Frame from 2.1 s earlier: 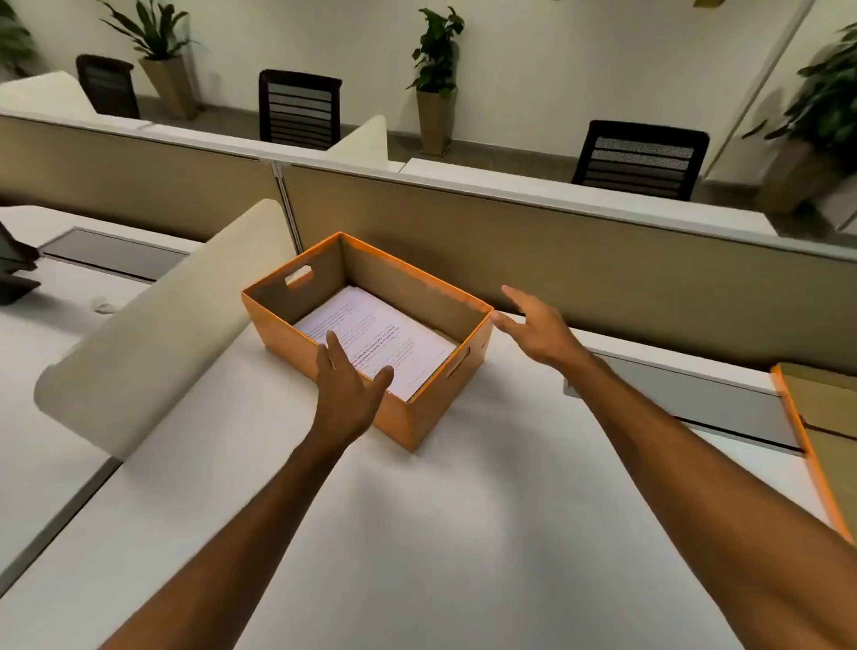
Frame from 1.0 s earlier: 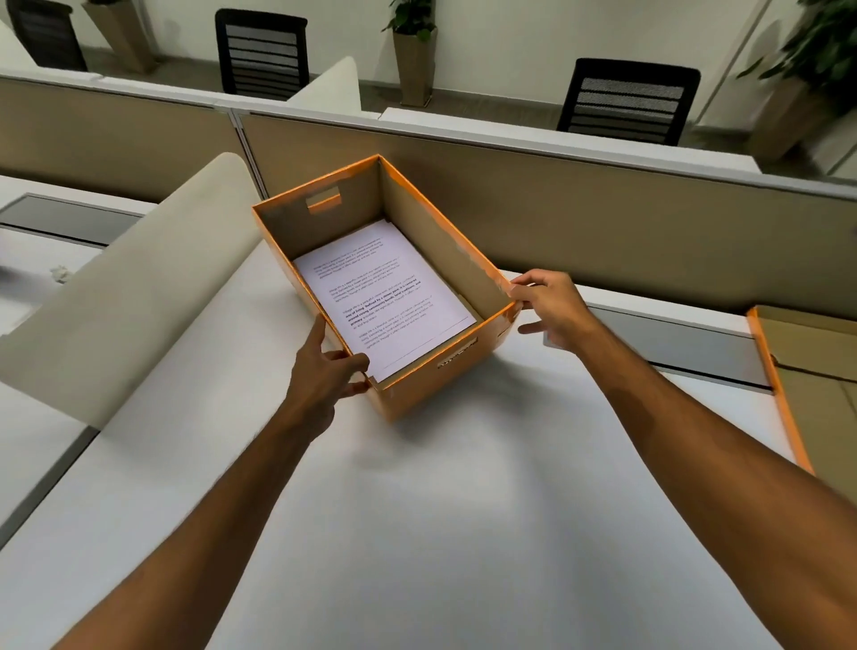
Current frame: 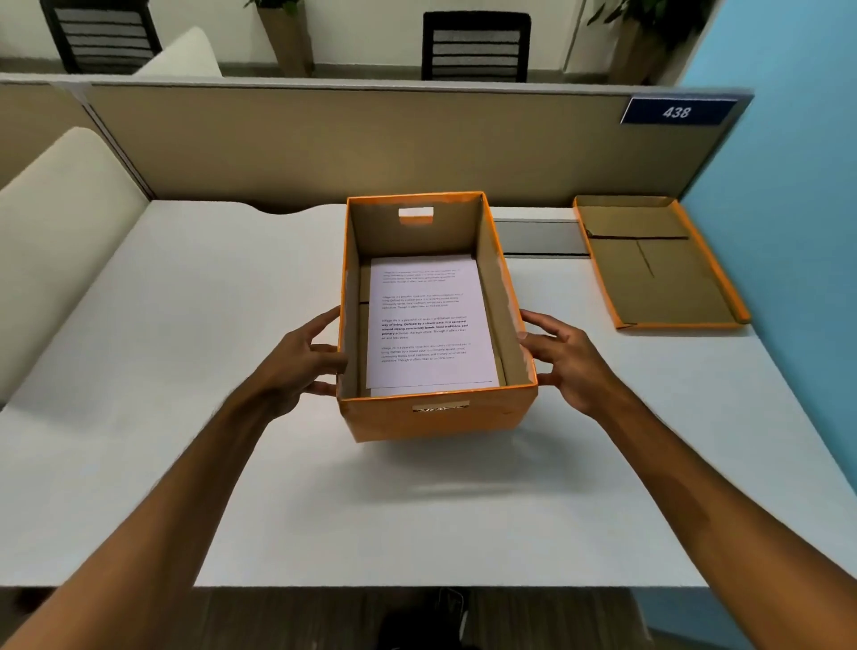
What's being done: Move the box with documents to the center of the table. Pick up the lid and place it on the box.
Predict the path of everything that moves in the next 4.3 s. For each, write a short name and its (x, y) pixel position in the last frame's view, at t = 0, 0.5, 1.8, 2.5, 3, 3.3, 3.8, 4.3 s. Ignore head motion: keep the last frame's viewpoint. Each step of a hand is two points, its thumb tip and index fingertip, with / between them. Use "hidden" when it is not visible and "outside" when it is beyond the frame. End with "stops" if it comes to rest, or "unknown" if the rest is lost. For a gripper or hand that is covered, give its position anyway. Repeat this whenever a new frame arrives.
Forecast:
orange cardboard box with documents: (431, 322) (433, 367) (416, 380) stops
orange box lid: (653, 264) (653, 264) (653, 264) (653, 264) (631, 274) (625, 277) (623, 274) (591, 233)
left hand: (354, 359)/(345, 307) (337, 411)/(334, 352) (415, 381)/(396, 329) (634, 294)/(618, 275) (643, 311)/(616, 300) (638, 309)/(616, 305) (616, 304)/(610, 299) (592, 277)/(591, 260)
right hand: (518, 331)/(518, 310) (515, 398)/(515, 370) (565, 411)/(564, 394) (696, 327)/(693, 316) (731, 319)/(744, 305) (744, 318)/(748, 307) (747, 330)/(739, 315) (707, 321)/(703, 310)

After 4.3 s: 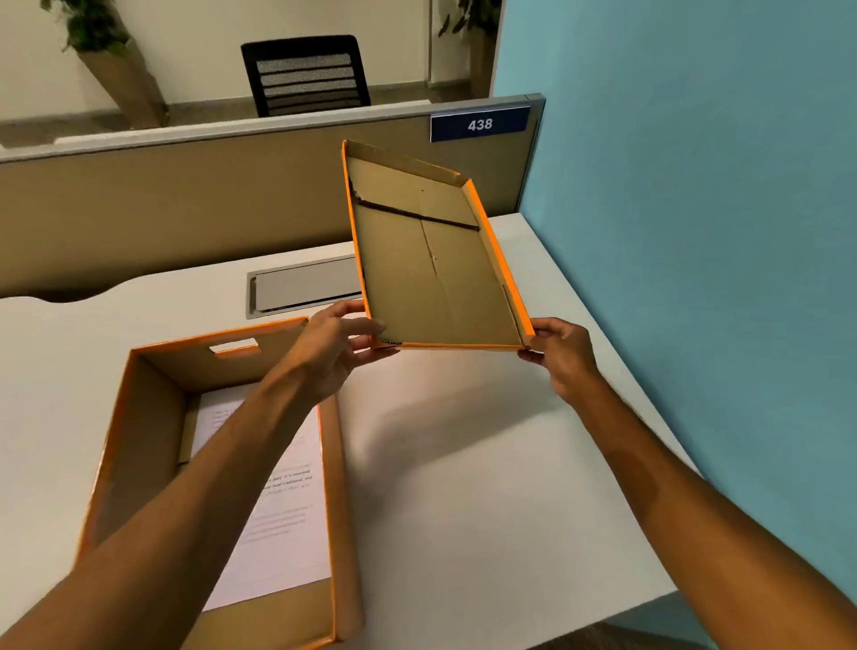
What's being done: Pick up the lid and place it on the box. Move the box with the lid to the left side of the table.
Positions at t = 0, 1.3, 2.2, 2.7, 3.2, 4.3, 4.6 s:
orange box lid: (431, 255) outside (97, 258) (180, 352) (209, 450) (222, 477) (227, 475)
left hand: (381, 331)/(381, 311) (16, 408)/(26, 363) outside/(10, 456) outside/(12, 505) (8, 613)/(36, 597) (29, 640)/(70, 610) (41, 641)/(66, 591)
right hand: (526, 341)/(523, 329) (102, 440)/(139, 409) (206, 459)/(243, 376) (267, 475)/(300, 444) (294, 549)/(321, 509) (302, 575)/(319, 537) (303, 572)/(324, 532)

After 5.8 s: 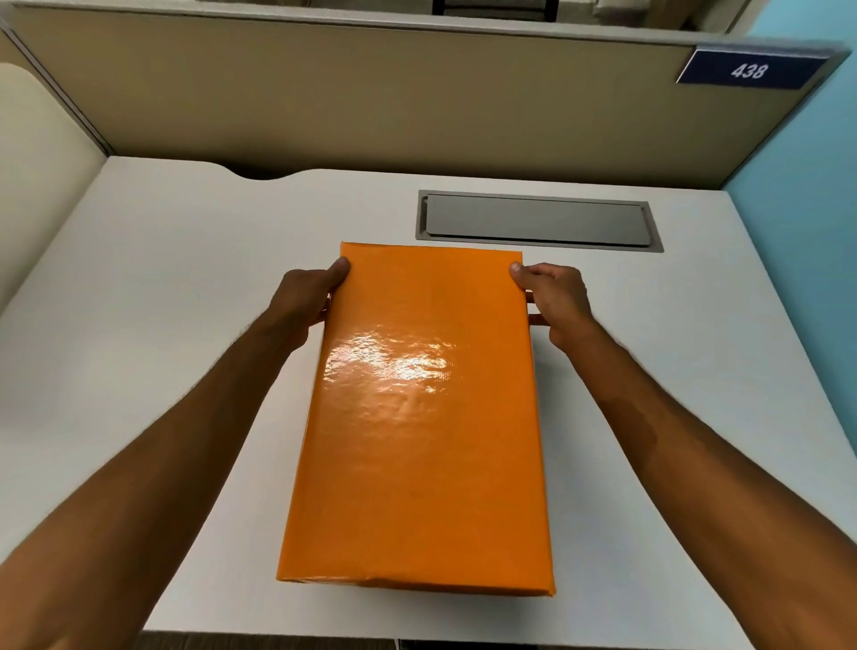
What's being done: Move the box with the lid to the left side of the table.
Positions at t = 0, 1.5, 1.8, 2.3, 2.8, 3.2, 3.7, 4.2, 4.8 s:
left hand: (347, 257)/(342, 274) (352, 240)/(350, 251) (349, 255)/(341, 276) (345, 262)/(342, 275) (340, 247)/(346, 252) (340, 246)/(346, 252) (349, 286)/(338, 273) (333, 371)/(321, 334) (342, 428)/(316, 378)
right hand: (515, 264)/(515, 274) (511, 250)/(506, 259) (509, 259)/(513, 272) (510, 266)/(511, 266) (502, 262)/(501, 257) (504, 262)/(502, 257) (505, 288)/(519, 269) (515, 365)/(529, 331) (515, 423)/(533, 378)

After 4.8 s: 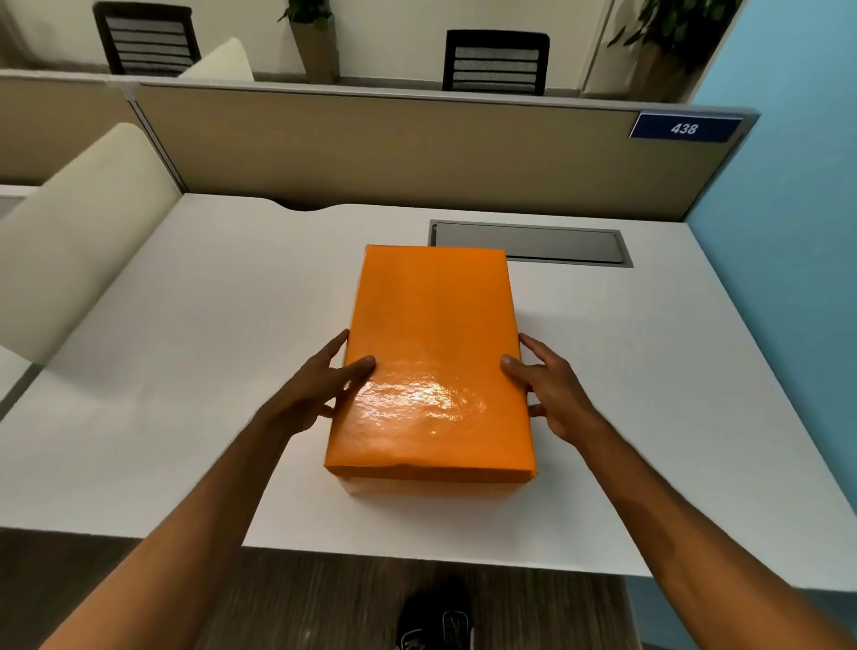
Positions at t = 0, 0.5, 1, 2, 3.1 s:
orange cardboard box with documents: (431, 482) (424, 476) (341, 430) (161, 293) (144, 281)
orange box lid: (434, 357) (420, 346) (328, 302) (168, 206) (155, 195)
left hand: (373, 356)/(352, 330) (357, 346)/(328, 316) (277, 309)/(248, 282) (123, 207)/(105, 194) (120, 193)/(102, 177)
right hand: (503, 357)/(518, 334) (486, 355)/(504, 318) (397, 306)/(419, 273) (214, 214)/(249, 197) (222, 199)/(245, 189)

